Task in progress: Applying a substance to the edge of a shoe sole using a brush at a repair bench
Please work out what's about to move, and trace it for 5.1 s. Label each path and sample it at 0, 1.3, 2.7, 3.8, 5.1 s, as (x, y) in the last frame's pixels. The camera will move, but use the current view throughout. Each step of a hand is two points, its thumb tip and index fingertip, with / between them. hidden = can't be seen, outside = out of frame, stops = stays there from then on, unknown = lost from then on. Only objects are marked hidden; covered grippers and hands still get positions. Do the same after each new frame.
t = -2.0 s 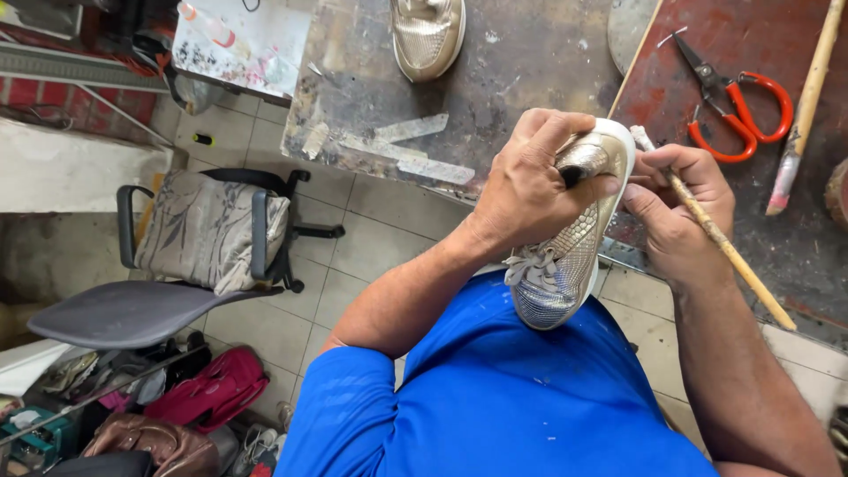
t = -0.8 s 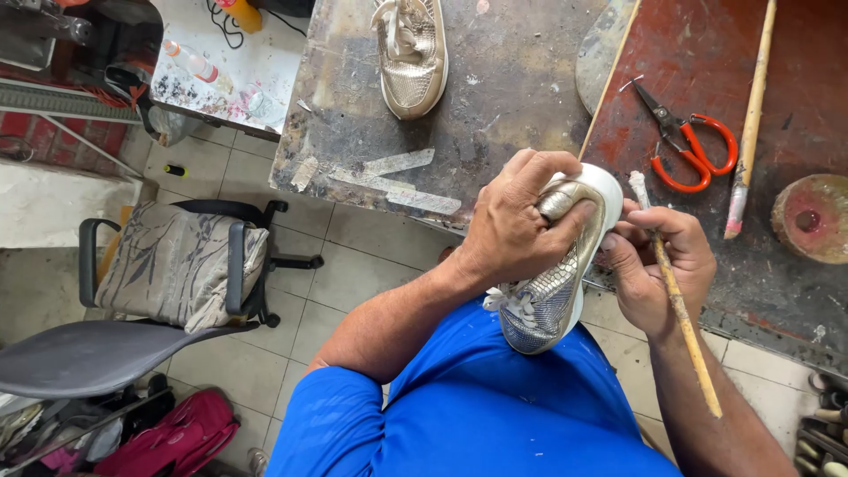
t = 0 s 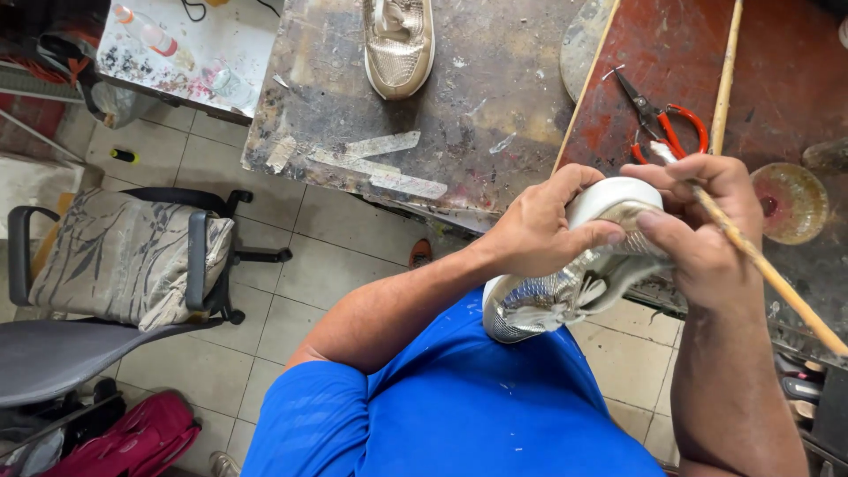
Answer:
gold sneaker with white sole: (578, 265) (594, 192) (593, 161) (583, 165) (582, 164)
wooden brush with white bristles: (750, 252) (725, 283) (841, 286) (771, 225) (732, 182)
left hand: (616, 233)/(603, 188) (622, 171)/(669, 146) (599, 241)/(619, 240) (581, 253)/(610, 233) (574, 256)/(609, 232)
right hand: (644, 220)/(678, 173) (635, 248)/(671, 215) (801, 260)/(813, 264) (733, 226)/(762, 211) (638, 185)/(648, 179)

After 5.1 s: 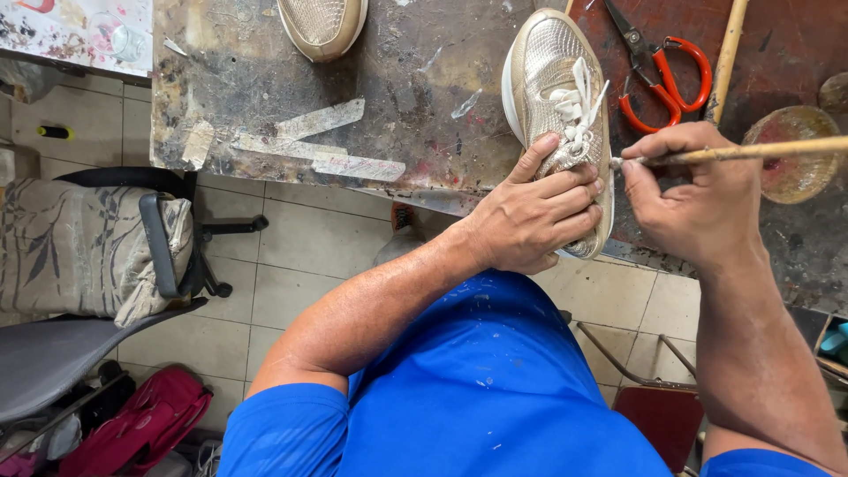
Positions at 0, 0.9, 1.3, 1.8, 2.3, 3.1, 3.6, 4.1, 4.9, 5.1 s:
wooden brush with white bristles: (742, 152) (752, 154) (833, 201) outside outside (745, 217) (747, 195) (743, 205) (760, 192) (760, 191)
left hand: (554, 238)/(593, 213) (561, 233)/(592, 212) (555, 235)/(599, 216) (570, 243)/(600, 211) (583, 217)/(602, 215) (574, 214)/(594, 215) (573, 212)/(593, 214) (576, 217)/(596, 218) stops
right hand: (628, 156)/(640, 151) (626, 175)/(640, 162) (744, 187)/(771, 201) (821, 155)/(814, 154) (836, 186)/outside (643, 193)/(682, 202) (633, 168)/(664, 177) (640, 146)/(661, 161) (644, 157)/(674, 165) (646, 165)/(680, 171)

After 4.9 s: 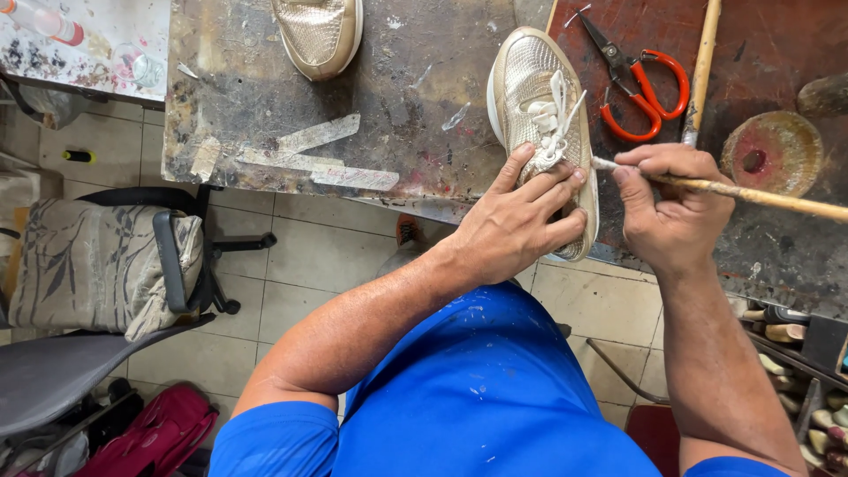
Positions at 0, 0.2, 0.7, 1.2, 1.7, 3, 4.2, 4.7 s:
wooden brush with white bristles: (729, 191) (729, 190) (730, 187) (734, 208) (730, 189) (735, 218) outside (731, 219)
right hand: (619, 161)/(647, 168) (622, 169)/(653, 174) (624, 189)/(645, 190) (627, 200)/(656, 201) (624, 173)/(651, 177) (618, 207)/(641, 211) (796, 166)/(839, 173) (622, 201)/(643, 205)

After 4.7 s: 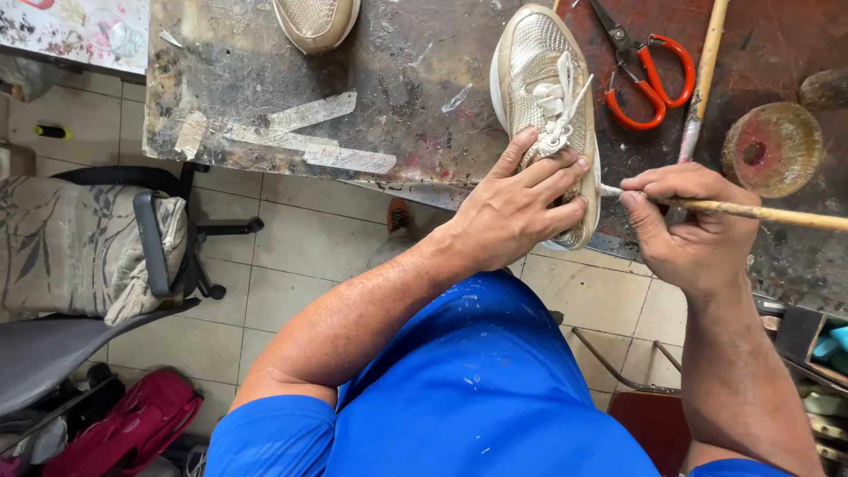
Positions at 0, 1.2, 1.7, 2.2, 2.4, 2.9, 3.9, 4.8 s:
gold sneaker with white sole: (549, 125) (549, 124) (549, 124) (551, 125) (550, 126) (550, 126) (509, 143) (502, 141)
wooden brush with white bristles: (735, 209) (743, 154) (741, 145) (734, 143) (733, 146) (740, 154) (607, 139) (614, 137)
left hand: (568, 208)/(571, 207) (567, 204)/(572, 206) (561, 206)/(574, 205) (563, 204)/(574, 207) (562, 205)/(574, 207) (565, 209)/(574, 208) (495, 218)/(454, 170) (490, 222)/(465, 170)
right hand: (625, 188)/(647, 193) (636, 142)/(669, 148) (635, 147)/(665, 145) (628, 164)/(656, 154) (627, 180)/(649, 171) (618, 162)/(631, 158) (552, 190)/(554, 180) (542, 183)/(552, 181)

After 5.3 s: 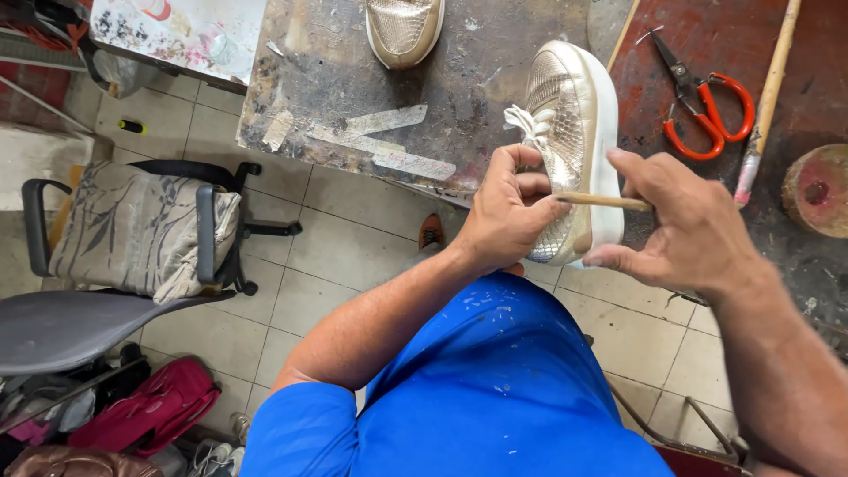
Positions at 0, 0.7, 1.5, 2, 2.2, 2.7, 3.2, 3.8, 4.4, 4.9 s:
gold sneaker with white sole: (567, 152) (570, 153) (564, 154) (558, 153) (575, 147) (588, 138) (616, 147) (561, 219) (547, 212) (515, 220)
wooden brush with white bristles: (633, 204) (617, 267) (707, 163) (694, 161) (732, 170) (739, 185) (751, 127) (659, 227) (634, 208) (601, 194)
left hand: (565, 205)/(539, 166) (567, 203)/(537, 156) (559, 211)/(534, 173) (555, 212)/(532, 176) (593, 240)/(560, 149) (606, 235)/(600, 148) (579, 287)/(603, 225) (594, 172)/(573, 108) (571, 178)/(550, 137) (536, 174)/(512, 140)
right hand: (592, 264)/(610, 155) (591, 271)/(581, 203) (595, 214)/(630, 196) (590, 205)/(619, 197) (640, 203)/(637, 193) (644, 209)/(656, 194) (627, 174)/(671, 131) (562, 243)/(614, 187) (553, 231)/(584, 189) (543, 230)/(543, 200)

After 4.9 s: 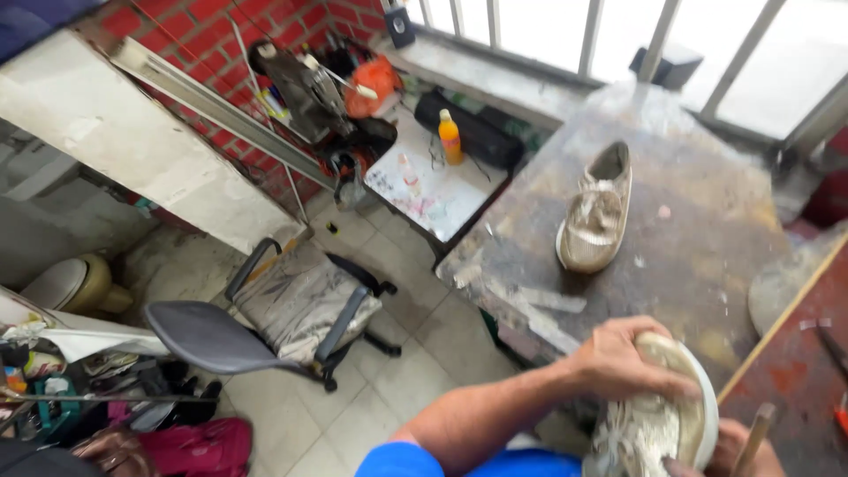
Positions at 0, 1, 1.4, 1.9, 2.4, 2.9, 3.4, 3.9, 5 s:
gold sneaker with white sole: (655, 427) (651, 443) (674, 451) outside stops
wooden brush with white bristles: (751, 448) (802, 424) outside outside outside outside outside outside outside
left hand: (694, 386)/(672, 355) (689, 390)/(676, 360) (729, 431)/(718, 376) (750, 444)/(728, 397) (747, 434)/(730, 387) (744, 438)/(726, 394) (749, 439)/(738, 394) stops
right hand: (678, 455)/(683, 427) (720, 434)/(716, 413) (745, 464)/(748, 438) outside outside outside outside (822, 465)/(844, 474) outside

